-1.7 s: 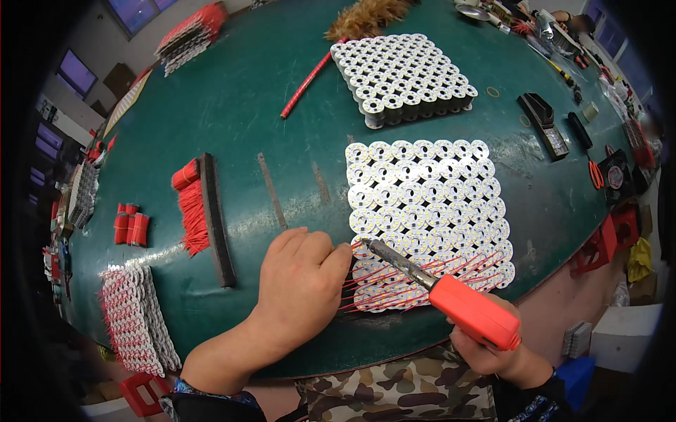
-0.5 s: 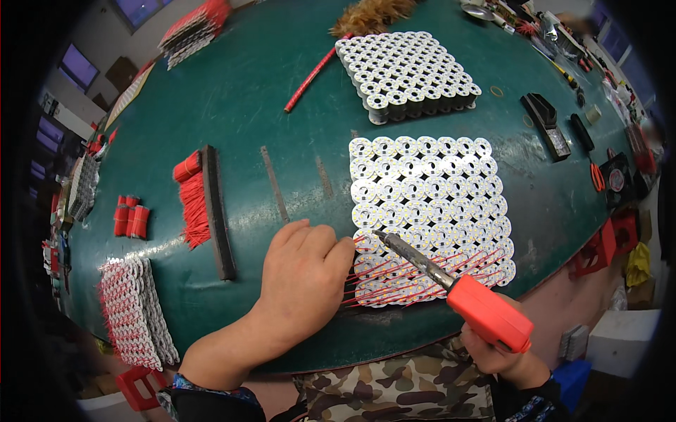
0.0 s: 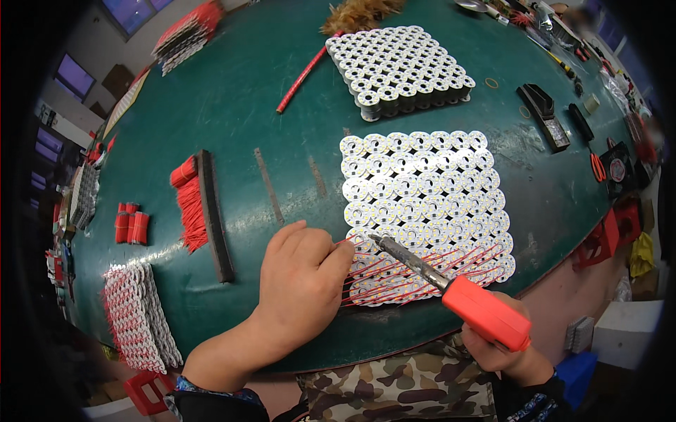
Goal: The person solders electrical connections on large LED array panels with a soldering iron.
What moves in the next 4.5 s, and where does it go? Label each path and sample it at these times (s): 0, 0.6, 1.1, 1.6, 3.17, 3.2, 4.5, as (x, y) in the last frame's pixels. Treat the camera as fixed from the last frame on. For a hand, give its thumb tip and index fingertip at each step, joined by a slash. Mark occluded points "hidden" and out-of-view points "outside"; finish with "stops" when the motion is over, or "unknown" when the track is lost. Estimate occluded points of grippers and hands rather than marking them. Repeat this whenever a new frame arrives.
soldering gun with red handle: (466, 300) (461, 303) (460, 304) (480, 299) (473, 296) (473, 295) (506, 281)
short red wire: (350, 239) (355, 247) (356, 247) (359, 246) (376, 238) (375, 237) (348, 248)
left hand: (340, 261)/(347, 249) (340, 265)/(347, 252) (340, 265)/(347, 252) (338, 264)/(350, 253) (353, 256)/(367, 243) (352, 256)/(367, 243) (196, 231)/(194, 223)
right hand: (457, 333)/(465, 310) (453, 335)/(469, 304) (454, 334)/(471, 301) (468, 335)/(471, 312) (466, 326)/(472, 307) (466, 326)/(472, 307) (502, 319)/(507, 290)

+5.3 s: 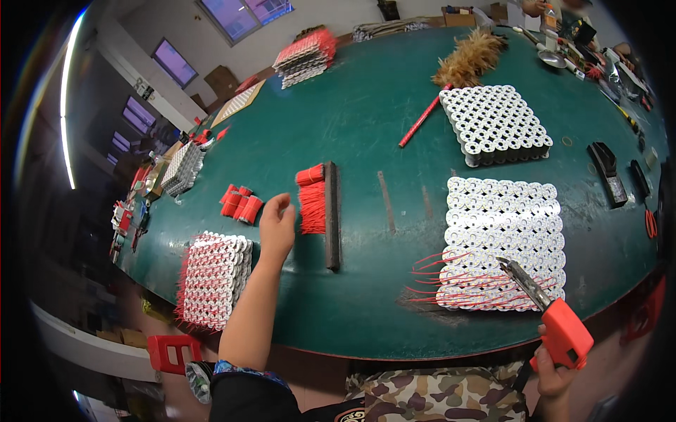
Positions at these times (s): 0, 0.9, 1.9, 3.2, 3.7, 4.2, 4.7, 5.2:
soldering gun with red handle: (556, 318) (554, 323) (556, 327) (556, 329) stops
small bunch of red wires: hidden hidden hidden (308, 201) (325, 208) (322, 210) stops
left hand: (291, 206)/(289, 194) (302, 204)/(310, 190) (299, 204)/(300, 204) (304, 200)/(305, 195) (307, 214)/(317, 207) (305, 215)/(308, 212) (304, 219)/(309, 217) (307, 222)/(312, 215)
right hand: (545, 353)/(555, 327) (543, 358)/(549, 334) (545, 360)/(551, 340) (544, 362)/(551, 344) (545, 364)/(551, 345) (545, 362)/(549, 353) (544, 363)/(549, 354) (544, 367)/(550, 353)

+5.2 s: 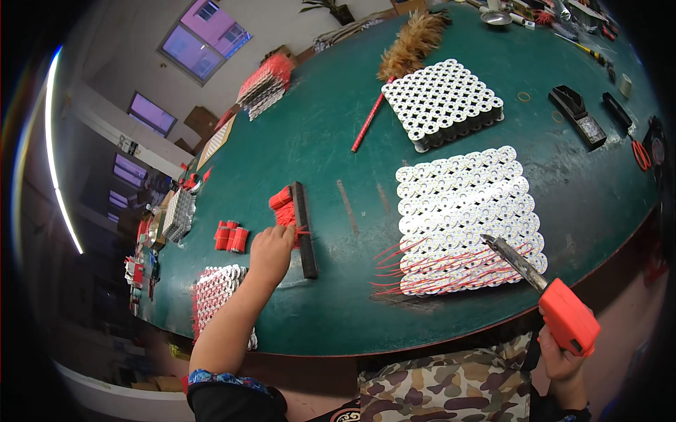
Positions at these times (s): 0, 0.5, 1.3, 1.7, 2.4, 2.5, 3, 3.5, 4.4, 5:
soldering gun with red handle: (555, 300) (557, 299) (560, 303) (556, 299) (536, 296) (532, 297) (518, 300) (513, 299) (523, 300) (523, 294)
small bunch of red wires: (299, 231) (311, 219) (342, 213) (363, 209) (421, 246) (426, 250) (428, 256) (431, 258) (432, 257) (444, 247)
left hand: (286, 241)/(290, 234) (296, 221)/(296, 220) (317, 224)/(317, 222) (347, 214)/(353, 206) (405, 257)/(412, 241) (406, 260)/(418, 246) (408, 264)/(420, 252) (411, 266)/(424, 253) (410, 267)/(422, 256) (425, 259)/(432, 249)
right hand: (544, 340)/(548, 324) (547, 336)/(552, 323) (545, 337)/(551, 320) (539, 335)/(544, 319) (522, 329)/(528, 309) (519, 329)/(526, 309) (506, 335)/(514, 312) (505, 336)/(513, 310) (512, 333)/(516, 311) (514, 326)/(520, 301)

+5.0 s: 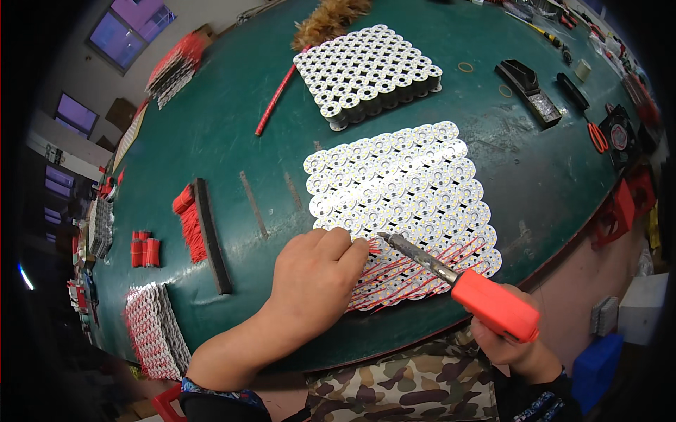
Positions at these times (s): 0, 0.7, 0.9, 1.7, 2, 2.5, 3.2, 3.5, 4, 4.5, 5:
soldering gun with red handle: (475, 292) (466, 297) (485, 293) (481, 295) (490, 290) (477, 297) (493, 294) (499, 288) (489, 287) (486, 290) (503, 285)
small bunch of red wires: (373, 248) (373, 245) (374, 245) (380, 254) (389, 250) (385, 254) (386, 255) (378, 254) (396, 239) stops
left hand: (351, 263)/(359, 251) (350, 263)/(351, 257) (349, 263)/(353, 256) (355, 267)/(369, 252) (365, 266)/(371, 255) (359, 267)/(374, 250) (362, 266)/(375, 251) (357, 257)/(370, 246) (374, 254)/(384, 238) stops
right hand: (468, 328)/(473, 303) (467, 327)/(473, 300) (473, 330)/(479, 307) (474, 331)/(480, 309) (479, 328)/(486, 307) (471, 331)/(487, 299) (480, 332)/(488, 306) (485, 327)/(495, 302) (480, 324)/(492, 299) (478, 323)/(498, 287) (489, 320)/(495, 297)

